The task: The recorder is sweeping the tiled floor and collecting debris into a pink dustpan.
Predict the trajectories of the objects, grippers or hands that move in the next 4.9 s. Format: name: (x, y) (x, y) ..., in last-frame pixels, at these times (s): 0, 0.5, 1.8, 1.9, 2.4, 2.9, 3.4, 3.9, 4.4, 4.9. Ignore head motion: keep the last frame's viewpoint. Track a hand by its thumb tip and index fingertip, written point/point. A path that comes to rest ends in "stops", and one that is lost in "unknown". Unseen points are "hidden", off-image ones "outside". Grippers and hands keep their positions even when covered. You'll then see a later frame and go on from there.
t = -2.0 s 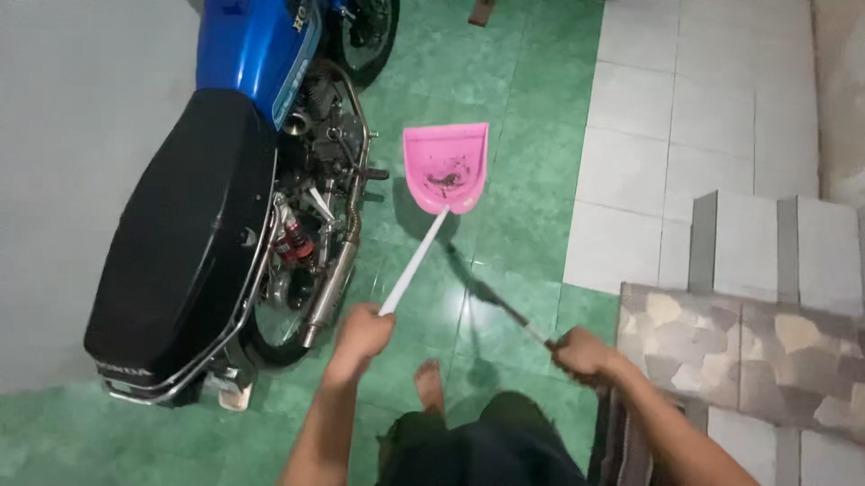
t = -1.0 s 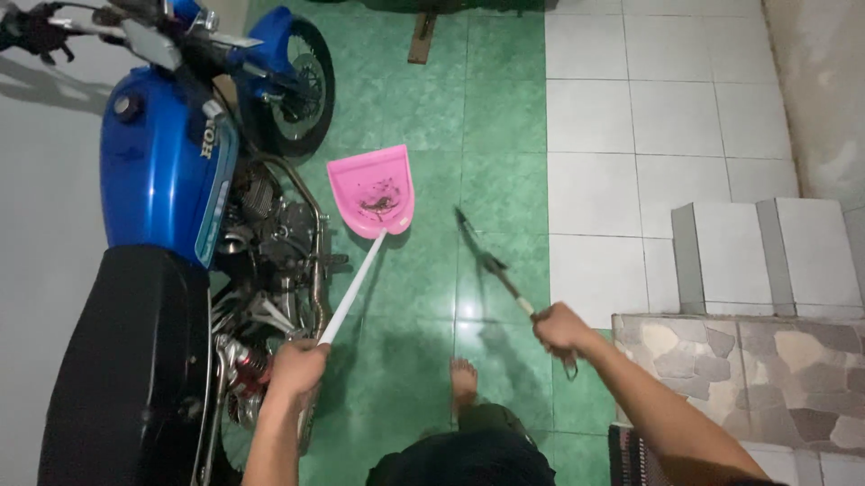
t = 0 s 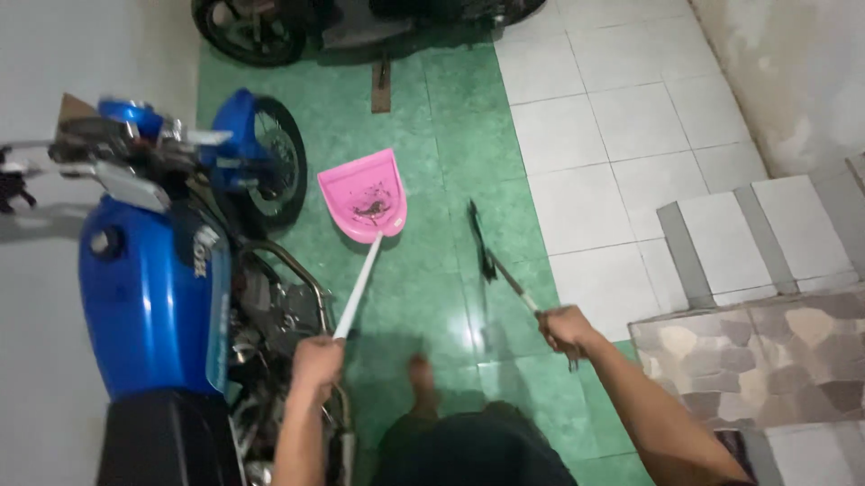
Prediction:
pink dustpan with white handle: (369, 207) (348, 146) (398, 22) (398, 18) outside outside outside outside outside outside
green broom with black bristles: (501, 270) (364, 308) (425, 152) (456, 137) (424, 124) (362, 89) (465, 60) (359, 55) (462, 30) (338, 70)
left hand: (341, 339)/(343, 344) (316, 271)/(318, 279) (347, 122)/(349, 134) (345, 115)/(346, 128) (338, 73)/(339, 84) (325, 50)/(327, 63) (319, 52)/(319, 64) (303, 30)/(304, 43) (307, 7)/(308, 21) (317, 2)/(318, 13)
right hand: (537, 321)/(541, 331) (414, 323)/(419, 327) (474, 173)/(472, 177) (507, 163)/(510, 165) (454, 153)/(450, 157) (404, 106)/(399, 110) (477, 92)/(477, 102) (402, 74)/(403, 79) (464, 59)/(462, 67) (364, 85)/(368, 100)

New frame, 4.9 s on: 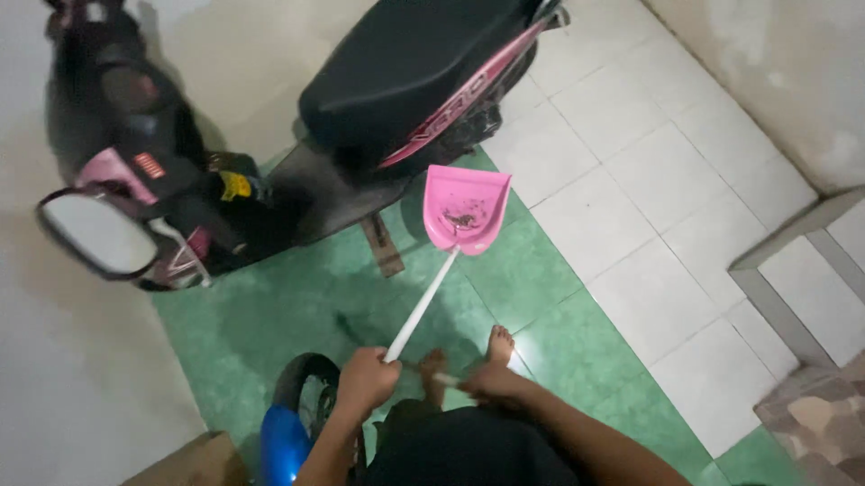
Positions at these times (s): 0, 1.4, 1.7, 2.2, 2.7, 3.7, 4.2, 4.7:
pink dustpan with white handle: (464, 217) (673, 67) (656, 76) (638, 100) (678, 144) (750, 219) (791, 263) (832, 312)
green broom with black bristles: (412, 366) (563, 226) (597, 239) (603, 306) (641, 395) (705, 378) outside (736, 442)
left hand: (396, 362)/(390, 357) (527, 169)/(519, 167) (519, 142)/(515, 146) (511, 139)/(498, 144) (544, 161)/(534, 167) (601, 234)/(595, 239) (640, 267)/(632, 272) (675, 326)/(666, 332)
right hand: (462, 384)/(468, 390) (596, 269)/(601, 275) (606, 334)/(604, 323) (595, 380)/(592, 377) (563, 475)/(558, 475) (654, 438)/(635, 447) outside (673, 428)/(677, 436)

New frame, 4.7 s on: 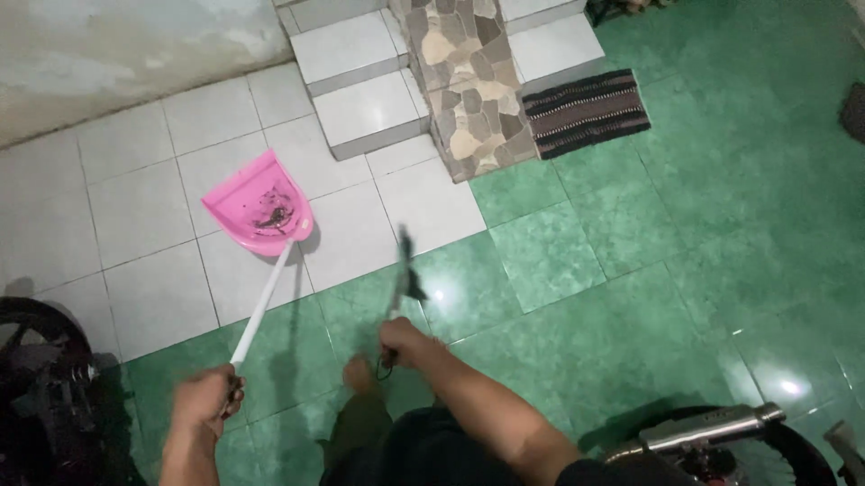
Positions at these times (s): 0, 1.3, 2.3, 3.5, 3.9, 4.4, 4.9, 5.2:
pink dustpan with white handle: (266, 212) (156, 225) (221, 190) (197, 165) (184, 172) (194, 165) (215, 142) (222, 118)
green broom with black bristles: (404, 283) (300, 264) (387, 199) (371, 144) (390, 134) (396, 146) (403, 129) (383, 120)
left hand: (231, 368)/(238, 375) (169, 360)/(176, 366) (245, 320)/(253, 325) (246, 291)/(254, 294) (229, 287)/(240, 290) (237, 278)/(246, 282) (254, 254)/(263, 258) (268, 223)/(278, 230)
right hand: (381, 335)/(385, 339) (340, 306)/(340, 314) (389, 256)/(390, 255) (410, 162)/(413, 164) (385, 167)/(387, 163) (405, 158)/(407, 156) (430, 149)/(432, 149) (390, 160)/(391, 157)

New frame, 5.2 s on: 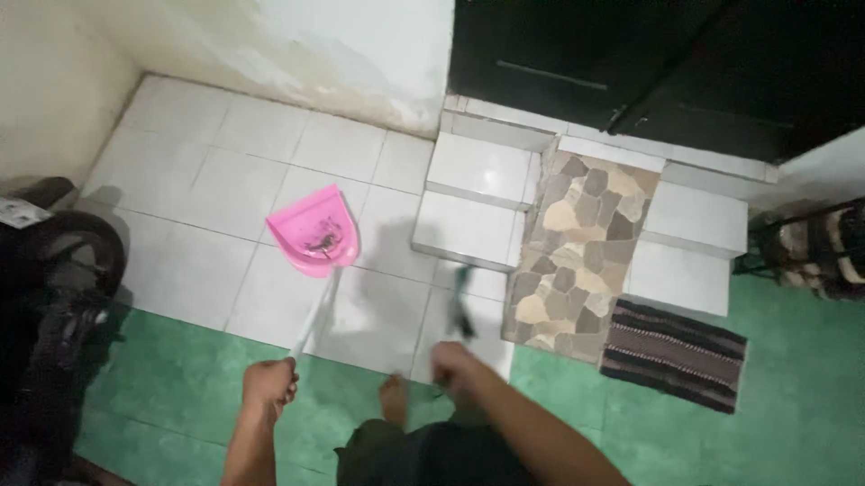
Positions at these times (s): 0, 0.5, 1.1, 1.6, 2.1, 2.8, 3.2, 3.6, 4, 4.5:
pink dustpan with white handle: (319, 239) (340, 211) (358, 203) (345, 197) (347, 182) (365, 180) (378, 172) (373, 174) (353, 174) (363, 179)
green broom with black bristles: (458, 312) (491, 277) (487, 236) (500, 248) (543, 239) (540, 224) (544, 219) (470, 192) (578, 177) (521, 150)
left hand: (290, 364)/(295, 373) (330, 343)/(335, 347) (335, 328)/(341, 334) (328, 315)/(333, 323) (348, 300)/(353, 308) (367, 296)/(372, 303) (372, 293)/(377, 302) (365, 298)/(369, 304) (358, 293)/(362, 300) (366, 309)/(371, 314)
right hand: (440, 355)/(443, 354) (563, 355)/(553, 360) (541, 279)/(544, 281) (527, 273)/(532, 276) (590, 258)/(584, 261) (641, 251)/(624, 261) (557, 235)/(570, 242) (538, 230)/(547, 239) (663, 202)/(651, 206) (583, 153)/(575, 154)

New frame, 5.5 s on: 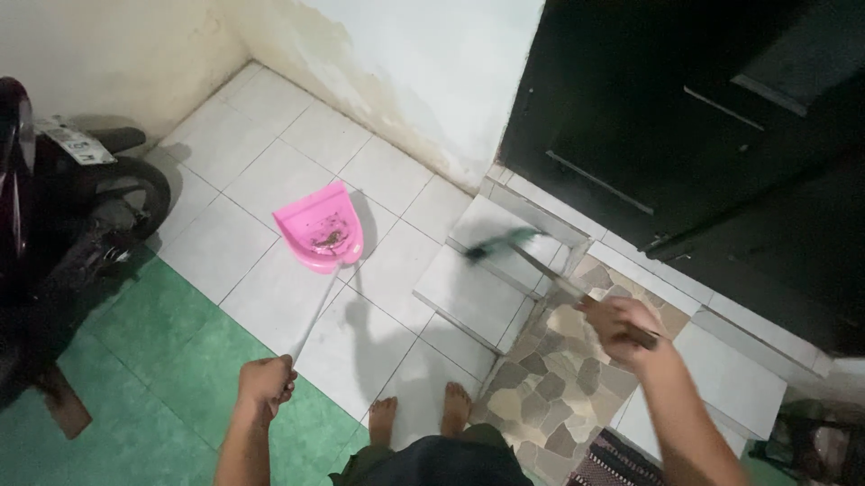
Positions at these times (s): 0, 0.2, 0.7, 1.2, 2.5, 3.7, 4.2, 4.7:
pink dustpan with white handle: (324, 236) (326, 235) (257, 255) (157, 309) (133, 303) (45, 368) (9, 380) (21, 330)
green broom with black bristles: (532, 262) (460, 225) (403, 315) (297, 485) (354, 267) (261, 274) (206, 453) (198, 243)
left hand: (287, 363)/(293, 371) (284, 368)/(291, 374) (250, 412)/(260, 411) (188, 465)/(200, 461) (175, 461)/(185, 457) (121, 482)/(135, 482) outside (58, 454)/(74, 455)
right hand: (605, 296)/(586, 298) (523, 271)/(509, 270) (477, 395)/(461, 378) (344, 444)/(351, 455) (404, 280)/(421, 286) (319, 270)/(328, 272) (256, 409)/(277, 401) (249, 221)/(252, 228)

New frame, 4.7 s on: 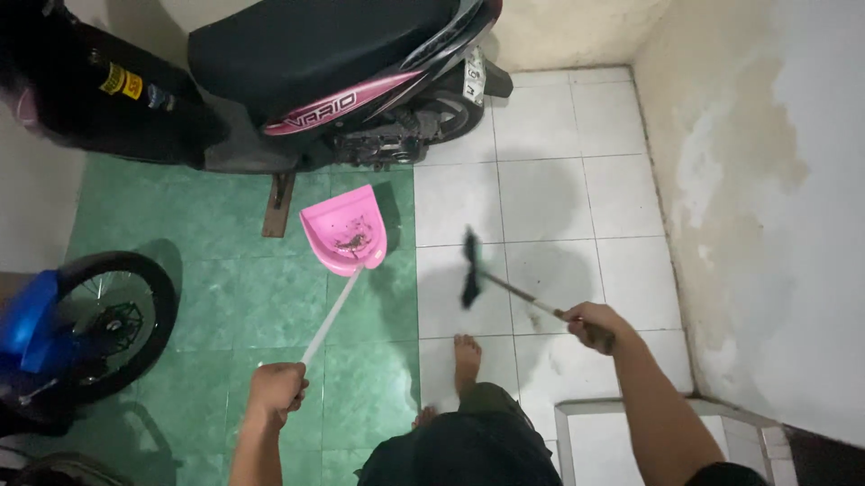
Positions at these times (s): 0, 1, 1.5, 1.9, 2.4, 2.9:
pink dustpan with white handle: (347, 239) (395, 179) (402, 199) (425, 220) (474, 176) (534, 142)
green broom with black bristles: (500, 282) (496, 228) (501, 167) (466, 140) (626, 160) (555, 57)
left hand: (299, 370)/(305, 380) (298, 300)/(299, 301) (305, 270)/(300, 274) (326, 280)/(316, 283) (384, 233)/(372, 232) (444, 164)/(435, 164)
right hand: (560, 316)/(554, 321) (544, 261)/(543, 264) (516, 231)/(513, 233) (499, 175)/(499, 177) (638, 204)/(634, 210) (566, 102)/(563, 111)

